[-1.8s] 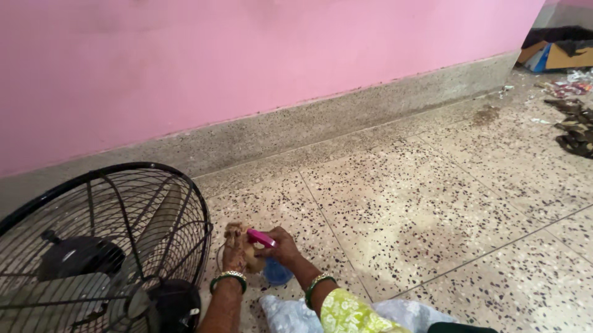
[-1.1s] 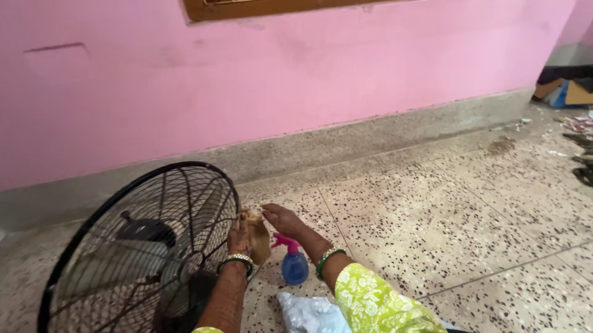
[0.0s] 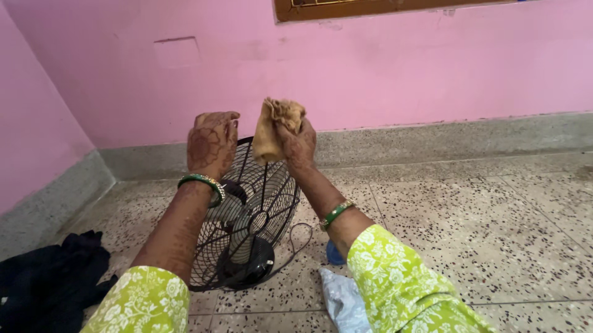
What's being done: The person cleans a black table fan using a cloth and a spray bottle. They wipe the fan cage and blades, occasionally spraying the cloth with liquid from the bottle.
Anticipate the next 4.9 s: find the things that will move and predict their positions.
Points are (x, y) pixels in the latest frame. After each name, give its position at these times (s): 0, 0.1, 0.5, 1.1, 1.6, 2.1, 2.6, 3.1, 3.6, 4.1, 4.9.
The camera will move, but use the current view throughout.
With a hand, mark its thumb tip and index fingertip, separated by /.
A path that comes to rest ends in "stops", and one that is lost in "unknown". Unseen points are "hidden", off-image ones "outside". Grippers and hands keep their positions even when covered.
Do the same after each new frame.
tan cleaning cloth: (274, 129) (271, 117) (237, 156) (235, 154) (239, 151) (243, 151) (245, 152) (248, 152) (249, 153) (250, 152) (237, 167)
black table fan: (241, 215) (241, 215) (235, 218) (235, 212) (234, 211) (233, 210) (234, 210) (233, 211) (231, 213) stops
left hand: (234, 123)/(235, 117) (224, 132)/(221, 123) (206, 150)/(205, 164) (218, 158)/(211, 151) (220, 160)/(212, 154) (214, 160)/(210, 155) (214, 161)/(210, 155) (214, 160)/(207, 156) stops
right hand: (275, 120)/(284, 118) (262, 116)/(277, 106) (224, 181)/(234, 156) (233, 165)/(230, 143) (236, 162)/(232, 143) (237, 165)/(235, 144) (239, 164)/(236, 144) (247, 165)/(240, 143) (244, 166)/(241, 143) (242, 164)/(242, 142) (226, 190)/(225, 161)

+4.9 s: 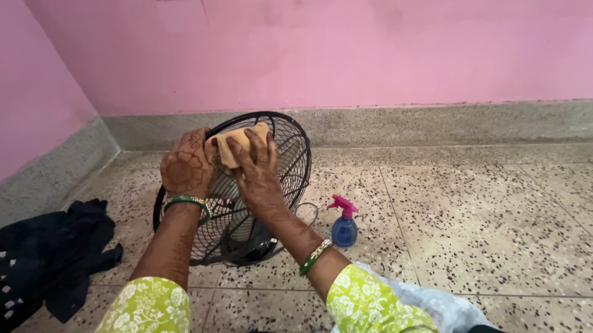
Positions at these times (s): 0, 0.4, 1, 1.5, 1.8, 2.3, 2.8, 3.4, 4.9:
tan cleaning cloth: (241, 145) (248, 155) (252, 173) (251, 173) (249, 167) (244, 184) (247, 186) (261, 174) (262, 180)
left hand: (211, 138)/(206, 131) (227, 161)/(217, 130) (226, 169)/(222, 140) (224, 175)/(223, 140) (224, 176)/(223, 139) (229, 175)/(220, 140) (223, 172)/(217, 142) (225, 164)/(221, 129) (238, 154)/(239, 125)
right hand: (230, 170)/(228, 139) (250, 176)/(244, 147) (259, 188)/(245, 163) (261, 187)/(248, 161) (255, 183)/(246, 156) (254, 199)/(236, 172) (256, 203)/(242, 177) (260, 186)/(260, 164) (266, 187)/(260, 170)

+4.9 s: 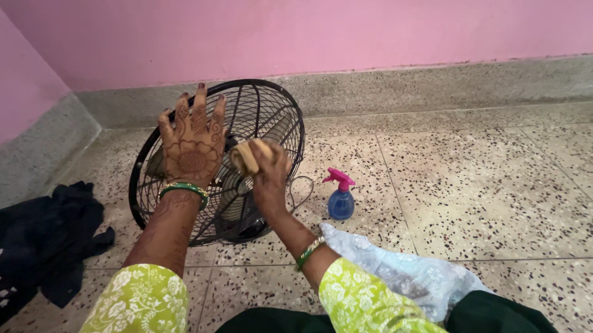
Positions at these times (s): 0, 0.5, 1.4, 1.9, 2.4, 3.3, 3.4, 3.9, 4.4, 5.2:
tan cleaning cloth: (250, 155) (256, 152) (257, 143) (261, 142) (261, 131) (255, 158) (257, 136) (256, 154) (256, 168) (260, 132)
right hand: (254, 163)/(247, 145) (259, 161)/(254, 144) (253, 156)/(253, 133) (257, 150)/(258, 128) (257, 141)/(257, 119) (254, 169)/(248, 147) (250, 143)/(249, 122) (255, 163)/(247, 145) (254, 177)/(247, 158) (256, 144)/(253, 122)

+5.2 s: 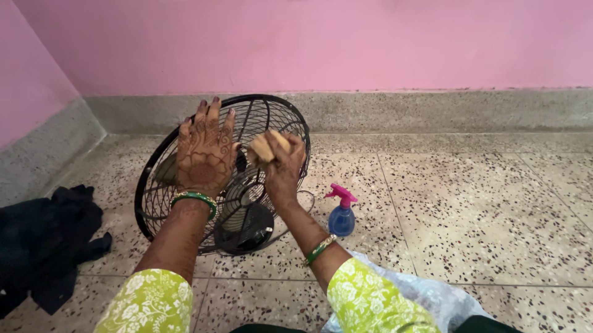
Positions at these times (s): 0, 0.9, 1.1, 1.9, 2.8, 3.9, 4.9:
tan cleaning cloth: (267, 147) (264, 167) (266, 175) (269, 145) (267, 135) (267, 133) (274, 145)
black table fan: (224, 175) (223, 175) (223, 176) (217, 177) (214, 182) stops
left hand: (234, 145)/(230, 108) (230, 145)/(227, 109) (227, 147)/(225, 113) (229, 135)/(236, 104) (242, 136)/(246, 103) stops
right hand: (262, 158)/(260, 137) (260, 176)/(256, 158) (260, 187)/(260, 166) (263, 158)/(266, 135) (268, 148)/(268, 123) (267, 145)/(267, 120) (268, 152)/(276, 132)

